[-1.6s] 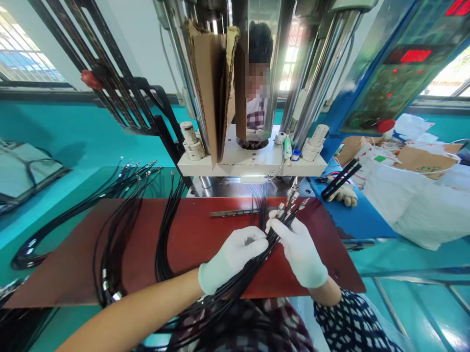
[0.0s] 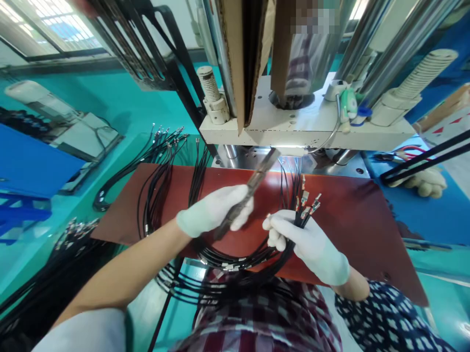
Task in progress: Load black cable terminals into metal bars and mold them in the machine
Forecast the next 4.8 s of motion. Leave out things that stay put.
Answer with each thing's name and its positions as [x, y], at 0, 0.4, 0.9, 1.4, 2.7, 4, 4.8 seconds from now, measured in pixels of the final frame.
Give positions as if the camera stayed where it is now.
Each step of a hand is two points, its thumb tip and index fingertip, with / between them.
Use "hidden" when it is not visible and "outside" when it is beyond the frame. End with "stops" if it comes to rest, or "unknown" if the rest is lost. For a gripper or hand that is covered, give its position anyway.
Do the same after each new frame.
dark metal bar: [248, 194] [268, 197] [269, 195] [266, 193] [278, 187] [266, 196] [264, 191]
bundle of black cables with terminals: [206, 291] [203, 292] [203, 288] [202, 285] [201, 281] [203, 281] [201, 286]
left hand: [246, 186]/[244, 215] [275, 182]/[267, 209] [274, 187]/[266, 205] [270, 190]/[265, 210] [278, 198]/[262, 210] [268, 190]/[267, 212] [268, 188]/[261, 205]
right hand: [271, 217]/[265, 229] [260, 224]/[261, 237] [259, 223]/[262, 236] [280, 227]/[275, 216] [263, 223]/[264, 232] [264, 214]/[270, 235] [281, 233]/[284, 232]

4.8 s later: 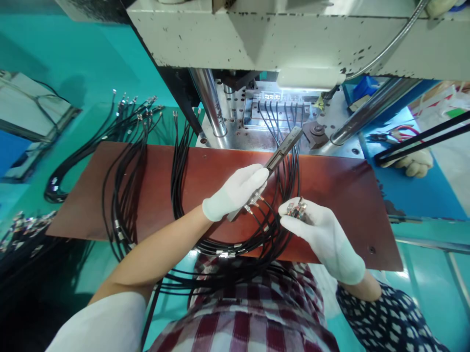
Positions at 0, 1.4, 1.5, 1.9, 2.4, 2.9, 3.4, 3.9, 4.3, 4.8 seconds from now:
dark metal bar: [266, 173] [271, 176] [271, 177] [270, 177] [273, 180] [274, 186] [276, 188] [275, 185] [272, 181] [270, 180]
left hand: [269, 169]/[259, 189] [272, 175]/[264, 195] [271, 175]/[264, 195] [271, 175]/[265, 195] [275, 178]/[267, 198] [278, 184]/[267, 202] [277, 184]/[271, 205] [279, 188]/[263, 200] [274, 181]/[267, 197] [271, 178]/[267, 197]
right hand: [282, 218]/[284, 217] [290, 198]/[281, 194] [291, 201]/[280, 192] [286, 213]/[282, 207] [300, 196]/[302, 210] [284, 196]/[287, 205] [287, 197]/[291, 208] [283, 200]/[283, 202] [298, 209]/[294, 193] [288, 231]/[283, 225]

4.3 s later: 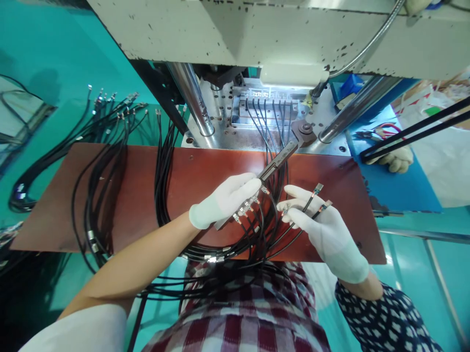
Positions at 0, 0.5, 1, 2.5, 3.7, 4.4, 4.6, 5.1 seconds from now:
dark metal bar: [259, 182] [257, 180] [263, 189] [248, 194] [247, 194] [242, 191] [239, 188] [242, 192]
bundle of black cables with terminals: [184, 288] [183, 289] [189, 299] [183, 291] [179, 290] [184, 299] [186, 300] [188, 293]
left hand: [261, 181]/[256, 198] [257, 178]/[255, 197] [266, 187]/[255, 205] [256, 193]/[243, 207] [253, 199]/[238, 205] [249, 188]/[244, 203] [247, 186]/[241, 200] [253, 187]/[245, 203]
right hand: [286, 210]/[283, 192] [276, 232]/[272, 225] [305, 200]/[299, 198] [286, 202]/[282, 201] [267, 189]/[270, 198] [300, 209]/[291, 212] [300, 211]/[294, 212] [278, 187]/[284, 197]

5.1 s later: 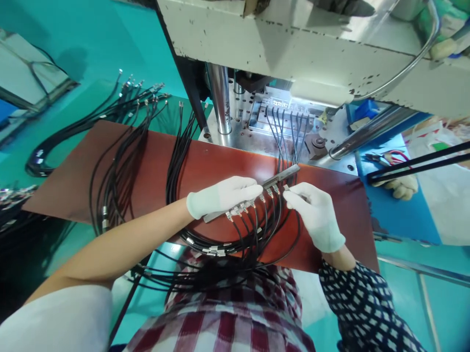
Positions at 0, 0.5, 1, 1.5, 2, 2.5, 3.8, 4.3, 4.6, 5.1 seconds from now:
bundle of black cables with terminals: [189, 279] [191, 272] [192, 273] [185, 273] [184, 270] [184, 269] [183, 270] [184, 268] [182, 267] [180, 267]
left hand: [265, 189]/[253, 203] [264, 193]/[246, 201] [265, 193]/[245, 201] [262, 192]/[248, 204] [258, 190]/[244, 203] [258, 191]/[243, 202] [257, 189]/[239, 203] [256, 188]/[243, 203] stops
right hand: [286, 193]/[290, 204] [281, 190]/[286, 201] [280, 189]/[284, 197] [249, 214]/[250, 216] [250, 213]/[251, 216] [254, 205]/[258, 217] [235, 222]/[235, 228] [264, 201]/[264, 204] [265, 201]/[267, 203] [270, 194]/[272, 202]

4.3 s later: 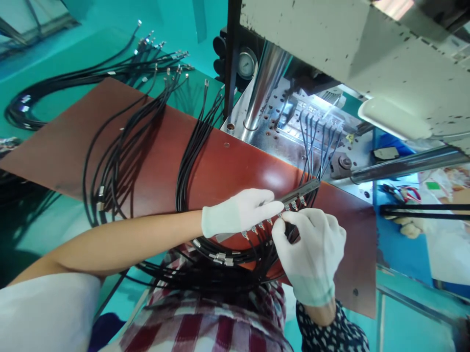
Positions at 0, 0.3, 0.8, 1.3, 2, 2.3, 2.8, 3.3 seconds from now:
dark metal bar: [272, 208] [271, 209] [270, 210] [270, 208] [268, 211] [268, 212] [311, 234] [314, 234]
bundle of black cables with terminals: [192, 278] [190, 278] [185, 278] [184, 277] [184, 277] [184, 283] [205, 275] [209, 274]
left hand: [285, 204]/[264, 215] [284, 204]/[264, 216] [287, 206]/[265, 218] [286, 209]/[264, 218] [288, 210]/[266, 220] [294, 214]/[269, 221] [349, 251]/[319, 239] [334, 152]/[331, 164]
right hand: [285, 216]/[284, 220] [287, 217]/[289, 220] [295, 211]/[294, 220] [302, 211]/[301, 219] [311, 209]/[309, 214] [328, 206]/[326, 200] [347, 251]/[343, 249] [367, 266]/[357, 259]

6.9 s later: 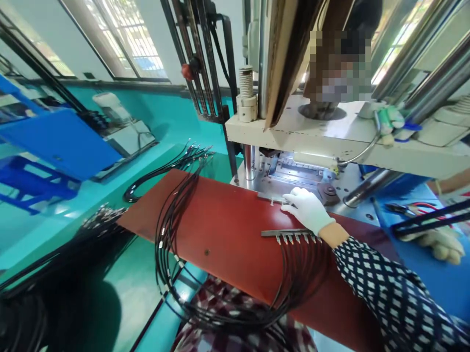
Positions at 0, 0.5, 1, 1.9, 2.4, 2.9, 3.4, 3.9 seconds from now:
dark metal bar: [283, 199] [282, 199] [290, 202] [293, 203] [286, 202] [292, 203] [278, 199] [279, 199]
white plastic sprue: [278, 200] [283, 201] [308, 176] hidden hidden hidden hidden hidden
right hand: [283, 206]/[286, 200] [293, 199]/[286, 200] [320, 167]/[309, 180] unknown

